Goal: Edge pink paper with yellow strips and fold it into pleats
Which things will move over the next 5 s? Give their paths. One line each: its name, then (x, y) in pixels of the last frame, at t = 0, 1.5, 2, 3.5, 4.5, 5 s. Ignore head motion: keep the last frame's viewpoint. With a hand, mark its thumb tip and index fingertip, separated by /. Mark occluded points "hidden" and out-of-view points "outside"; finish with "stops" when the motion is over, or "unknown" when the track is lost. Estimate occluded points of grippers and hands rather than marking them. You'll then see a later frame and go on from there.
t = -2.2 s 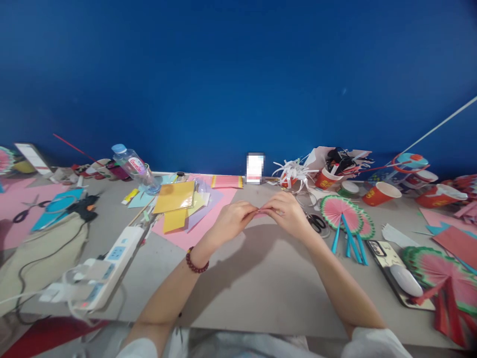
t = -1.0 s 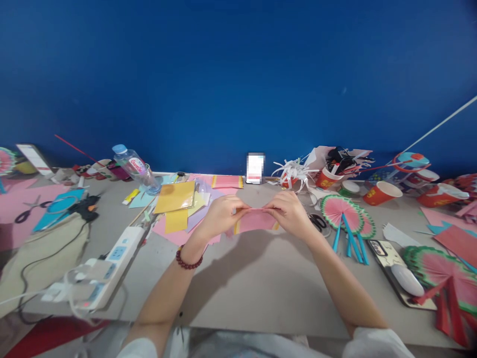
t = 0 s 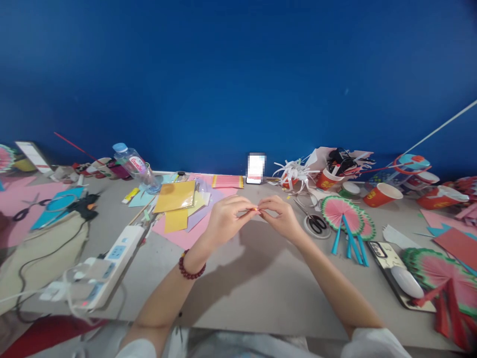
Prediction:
pink paper with yellow edge strips: (254, 211) (242, 229) (241, 239) (248, 224) (250, 225) (252, 222)
left hand: (257, 211)/(258, 212) (255, 219)/(260, 222) (257, 221)/(259, 225) (253, 222)/(257, 225) (256, 214)/(258, 219) (256, 212)/(255, 209)
right hand: (259, 210)/(255, 212) (263, 220)/(260, 221) (263, 222)/(262, 222) (263, 227)/(260, 223) (257, 222)/(258, 220) (258, 213)/(257, 217)

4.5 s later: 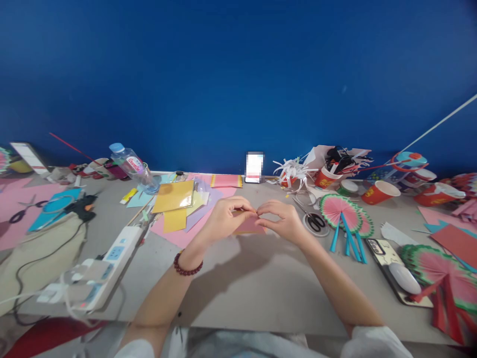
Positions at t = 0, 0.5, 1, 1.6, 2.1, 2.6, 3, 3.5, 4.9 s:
pink paper with yellow edge strips: (248, 224) (250, 221) (250, 221) (252, 220) (249, 220) (247, 221) (248, 220) (251, 224) (240, 211)
left hand: (255, 213)/(256, 218) (254, 210)/(253, 208) (249, 203)/(247, 208) (250, 209)/(251, 211) (250, 207)/(247, 210) (247, 206)/(245, 208) (248, 202)/(236, 211) (253, 208)/(248, 212) (234, 193)/(228, 201)
right hand: (256, 221)/(256, 219) (256, 212)/(255, 216) (255, 212)/(255, 214) (257, 212)/(258, 216) (256, 212)/(254, 213) (259, 209)/(258, 213) (257, 208)/(255, 212) (257, 208)/(255, 213) (263, 206)/(257, 205)

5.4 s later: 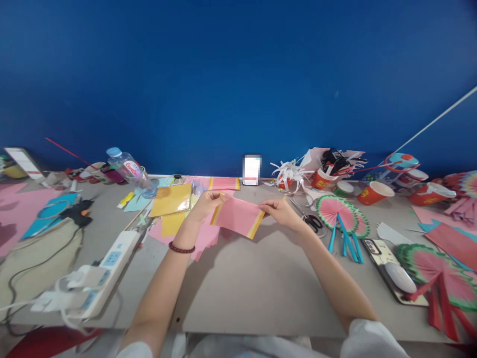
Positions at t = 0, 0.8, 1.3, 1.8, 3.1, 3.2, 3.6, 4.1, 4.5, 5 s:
pink paper with yellow edge strips: (238, 217) (239, 195) (249, 205) (248, 212) (249, 202) stops
left hand: (230, 197)/(226, 204) (255, 211)/(252, 203) (243, 201)/(248, 203) (237, 198)/(238, 198) (240, 211)/(238, 215) (240, 211)/(239, 215) (237, 210)/(241, 211) (240, 214)/(240, 215) (238, 214)/(239, 217) (234, 214)/(237, 218)
right hand: (259, 207)/(255, 211) (258, 202)/(254, 198) (260, 207)/(256, 193) (268, 205)/(268, 208) (262, 212)/(263, 214) (262, 212)/(262, 215) (265, 212)/(263, 212) (264, 212)/(263, 213) stops

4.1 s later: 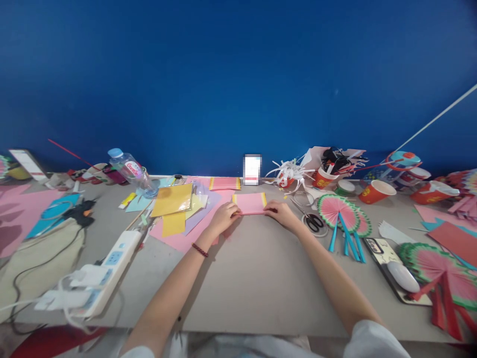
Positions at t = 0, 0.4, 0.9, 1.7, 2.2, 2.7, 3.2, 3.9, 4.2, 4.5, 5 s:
left hand: (241, 213)/(241, 215) (239, 213)/(240, 216) (235, 213)/(238, 217) (234, 216)/(235, 221) (233, 216)/(235, 220) (234, 216)/(236, 221) (234, 220)/(241, 216) (250, 232)/(249, 215) (247, 232)/(248, 215) (248, 232)/(249, 215) (251, 231)/(244, 217)
right hand: (265, 211)/(264, 213) (267, 213)/(265, 214) (268, 212)/(265, 215) (270, 213)/(267, 216) (271, 215)/(267, 217) (270, 214)/(268, 217) (270, 217)/(266, 218) (260, 227)/(256, 214) (261, 228)/(257, 215) (259, 230)/(254, 215) (262, 226)/(261, 217)

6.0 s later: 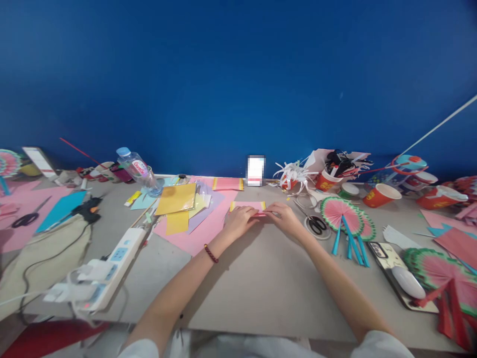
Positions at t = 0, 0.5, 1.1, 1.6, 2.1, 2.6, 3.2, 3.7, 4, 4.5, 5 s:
pink paper with yellow edge strips: (252, 208) (256, 207) (258, 204) (261, 202) (259, 203) (255, 213) (252, 214) (255, 211) (256, 213) (255, 215) (257, 223)
left hand: (258, 218)/(260, 213) (261, 207)/(264, 206) (257, 206)/(259, 206) (257, 206)/(260, 205) (256, 205)/(258, 203) (257, 205)/(258, 204) stops

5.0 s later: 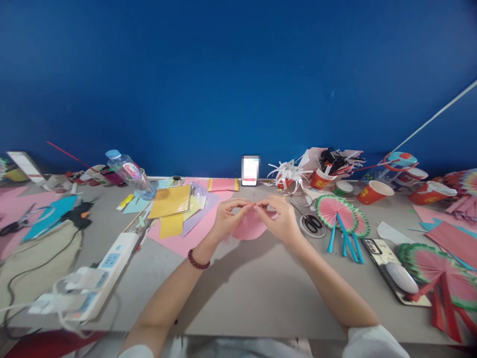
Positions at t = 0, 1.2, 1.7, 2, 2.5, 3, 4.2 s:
pink paper with yellow edge strips: (250, 224) (254, 224) (255, 228) (254, 224) (255, 227) (260, 226) (256, 232)
left hand: (252, 206)/(253, 208) (251, 207)/(253, 206) (252, 206)/(254, 207) (250, 205)/(252, 206) (250, 206)/(252, 208) (256, 208)/(258, 207) (259, 210)/(259, 216)

